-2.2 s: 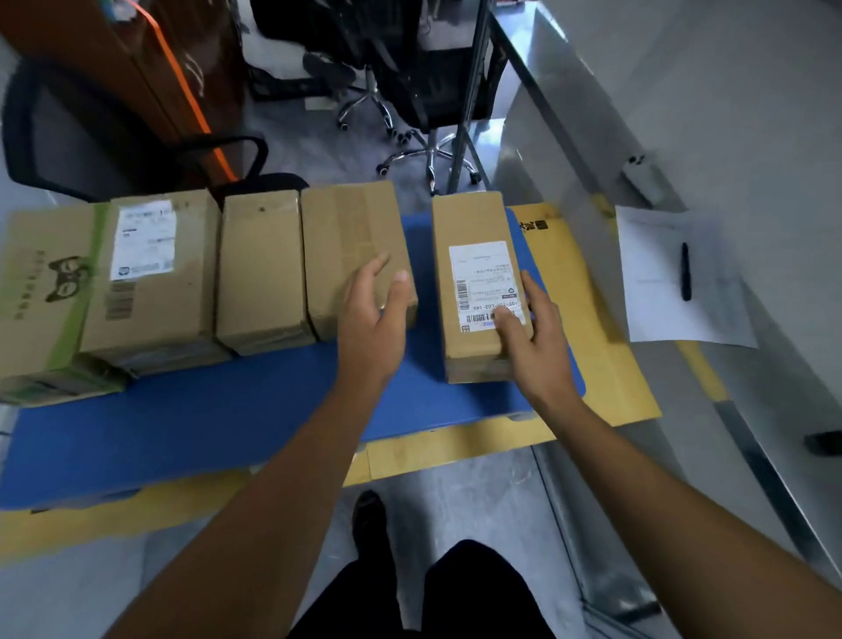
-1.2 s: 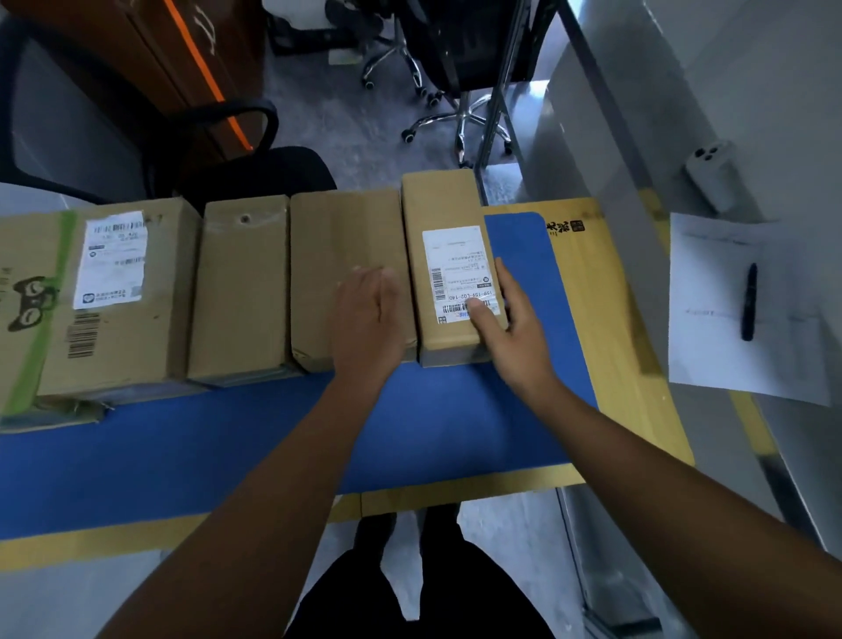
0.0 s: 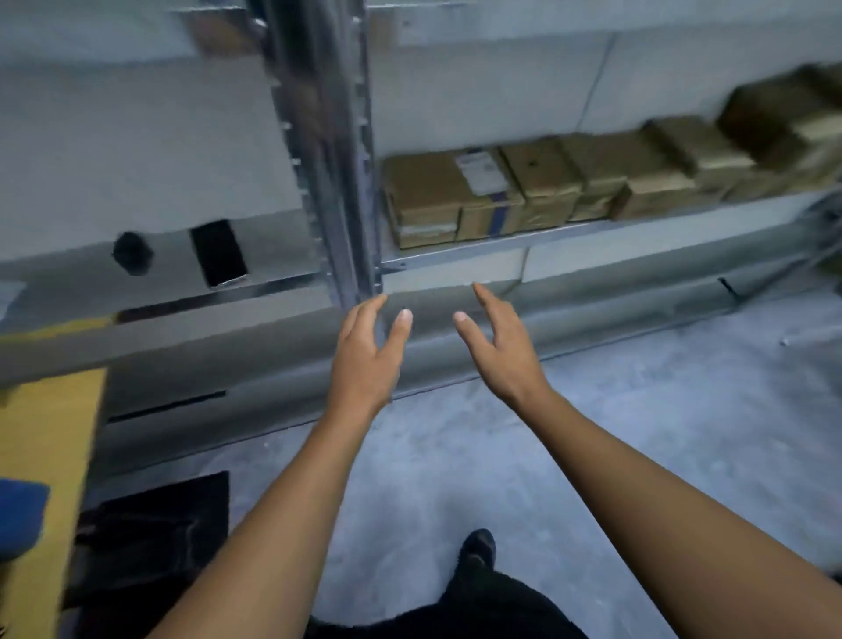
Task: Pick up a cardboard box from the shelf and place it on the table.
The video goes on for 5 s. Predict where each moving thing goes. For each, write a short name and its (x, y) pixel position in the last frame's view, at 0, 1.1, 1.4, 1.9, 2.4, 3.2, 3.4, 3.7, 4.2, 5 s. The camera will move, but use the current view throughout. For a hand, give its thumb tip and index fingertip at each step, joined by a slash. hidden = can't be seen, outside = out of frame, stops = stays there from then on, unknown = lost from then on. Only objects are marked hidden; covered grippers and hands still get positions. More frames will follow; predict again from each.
small cardboard box with clear tape seam: (779, 121) (779, 121) (779, 121) (775, 126) (762, 120) (477, 257) (405, 322) (288, 407) (34, 463) outside
left hand: (405, 311)/(388, 292) (821, 180)/(798, 176) (838, 143)/(811, 134) (825, 128)/(798, 129) (829, 114)/(788, 101) (584, 272)/(535, 278) (518, 347)/(465, 363) (376, 433)/(317, 470) (37, 473)/outside outside
right hand: (455, 314)/(473, 281) outside outside outside outside (607, 249)/(577, 230) (545, 308)/(504, 283) (395, 381)/(351, 349) (78, 412)/(46, 379) outside

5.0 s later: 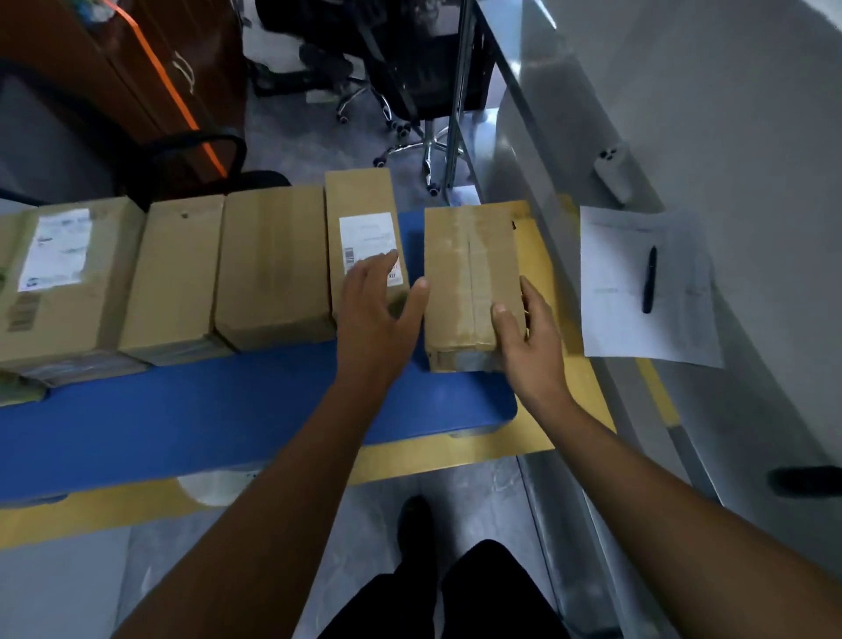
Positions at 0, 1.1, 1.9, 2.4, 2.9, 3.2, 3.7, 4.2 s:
small cardboard box with clear tape seam: (471, 285) (446, 265) stops
left hand: (419, 281)/(396, 259) (425, 262)/(394, 240) outside unknown
right hand: (500, 304)/(515, 277) (481, 261)/(509, 238) outside unknown

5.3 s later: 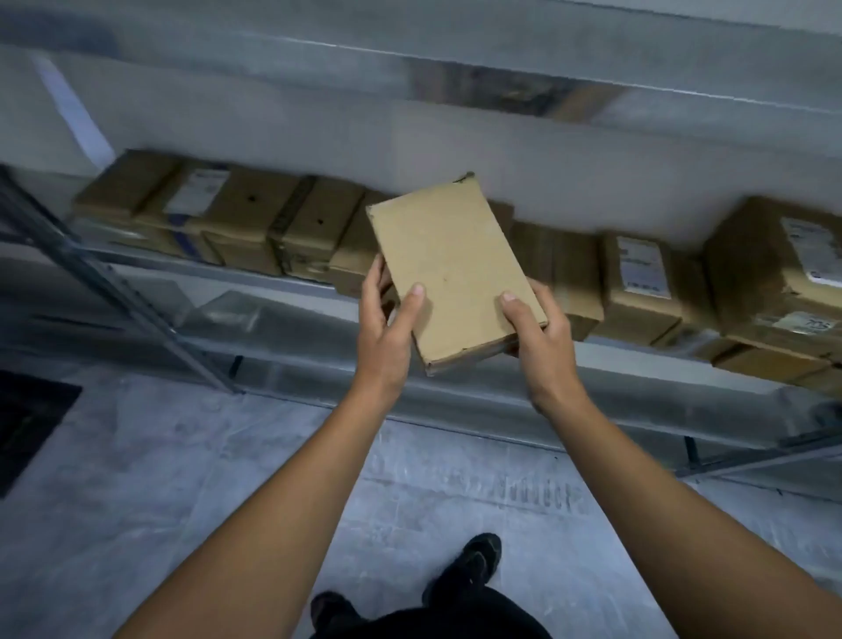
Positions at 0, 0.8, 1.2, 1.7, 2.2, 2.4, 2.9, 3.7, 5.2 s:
plain cardboard box with worn corners: (455, 273) outside outside outside outside outside outside outside hidden
left hand: (423, 285)/(388, 254) outside outside outside outside outside outside outside outside/(25, 318)
right hand: (505, 296)/(504, 281) outside/(1, 353) outside outside outside outside outside outside (23, 403)/(111, 374)

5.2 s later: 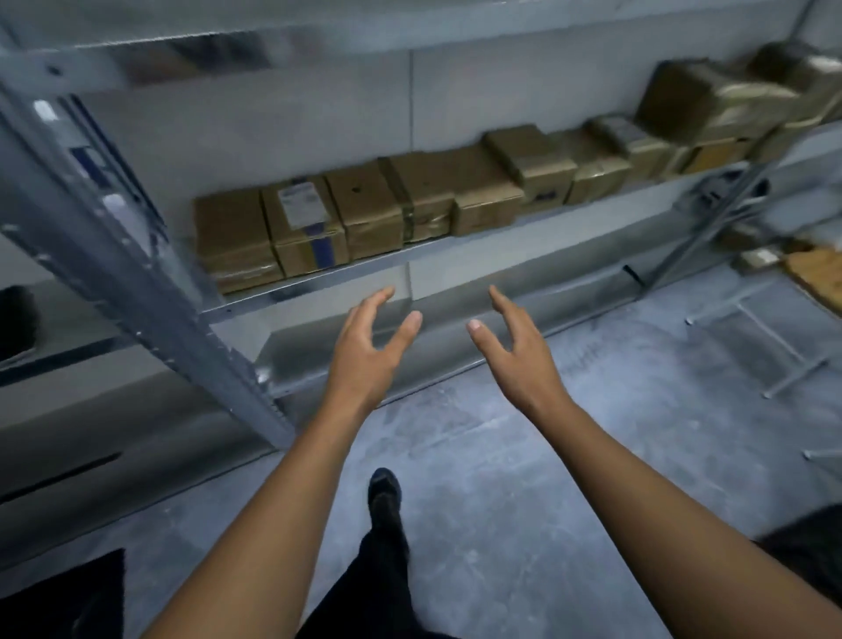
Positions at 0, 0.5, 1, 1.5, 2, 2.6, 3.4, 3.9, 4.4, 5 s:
wide cardboard box with shipping label: (704, 101) (704, 101) (704, 101) (704, 101) (708, 90) (735, 87) (662, 148) (511, 339) (158, 563) outside
left hand: (415, 313)/(397, 284) (590, 179)/(575, 165) (708, 160)/(673, 153) (739, 101)/(705, 111) (723, 92)/(676, 103) (736, 105)/(694, 102) (673, 177)/(624, 180) (524, 379)/(467, 406) (198, 600)/outside outside
right hand: (470, 321)/(491, 284) (637, 200)/(657, 192) (754, 182)/(767, 179) (801, 129)/(798, 132) (781, 90)/(784, 94) (781, 83)/(771, 100) (685, 162)/(651, 141) (537, 344)/(491, 302) (212, 523)/(163, 483) outside

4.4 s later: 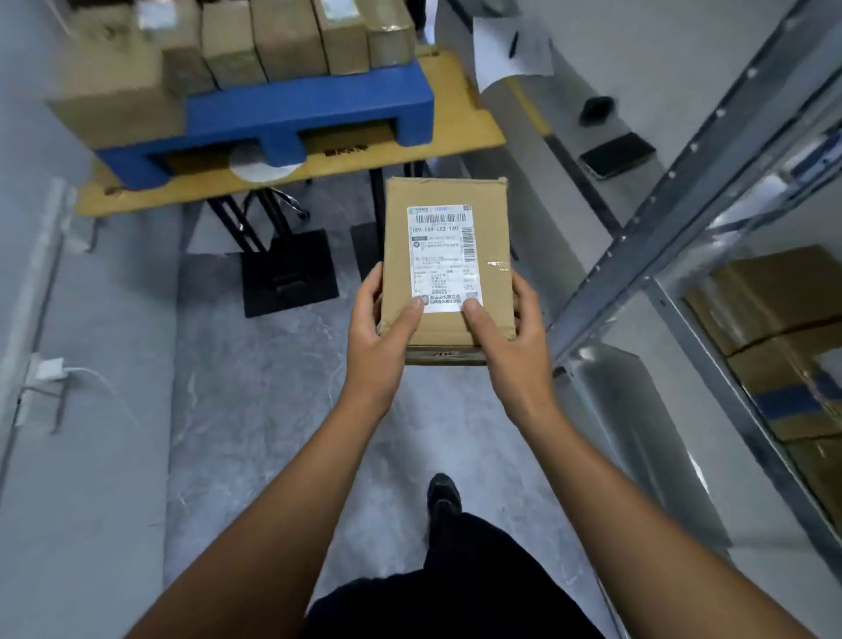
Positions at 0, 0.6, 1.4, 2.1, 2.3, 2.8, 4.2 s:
wide cardboard box with shipping label: (447, 267) (259, 96) (259, 11) (241, 15) (232, 20) (229, 23) (180, 28)
left hand: (420, 298)/(384, 265) (245, 133)/(226, 120) (232, 18)/(217, 25) (205, 33)/(208, 36) (193, 44)/(194, 49) (198, 45)/(187, 51) (270, 43)/(268, 32)
right hand: (468, 299)/(499, 265) (288, 117)/(311, 100) (287, 25)/(295, 16) (280, 20)/(315, 29) (273, 26)/(298, 35) (264, 46)/(293, 30) (304, 51)/(348, 53)

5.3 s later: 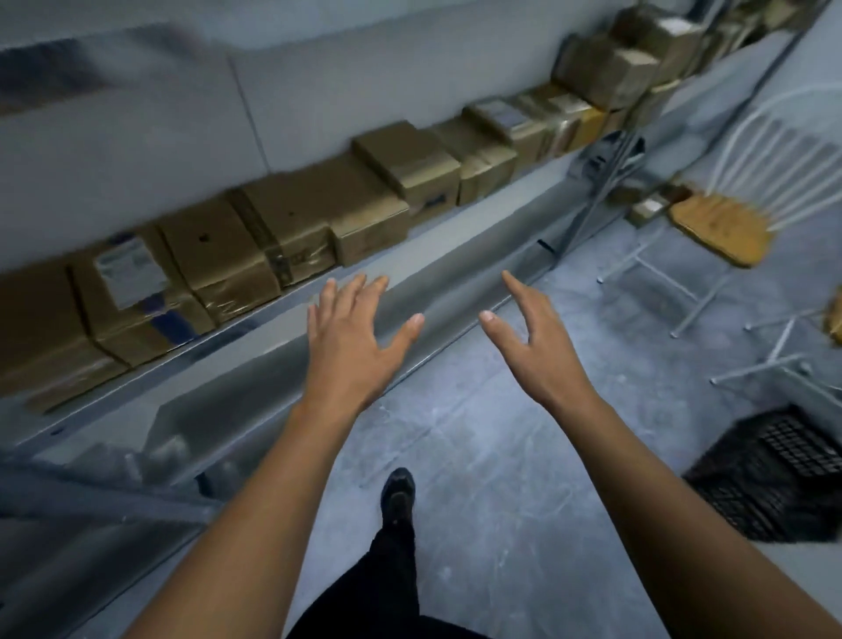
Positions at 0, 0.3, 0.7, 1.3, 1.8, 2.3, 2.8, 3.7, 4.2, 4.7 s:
plain pale cardboard box with taped end: (605, 70) (605, 70) (605, 70) (605, 70) (610, 65) (613, 57) (607, 74) (454, 337) outside outside
left hand: (418, 313)/(384, 274) (511, 205)/(481, 184) (616, 153)/(587, 143) (656, 75)/(628, 67) (630, 51)/(585, 53) (627, 52)/(587, 56) (635, 72)/(591, 69) (520, 341)/(448, 407) outside unknown
right hand: (484, 311)/(503, 269) (573, 217)/(586, 198) (660, 165)/(664, 161) (708, 81)/(702, 83) (677, 51)/(667, 62) (663, 41)/(657, 67) (653, 62)/(630, 63) (506, 295)/(441, 292) (227, 602)/(141, 607) outside

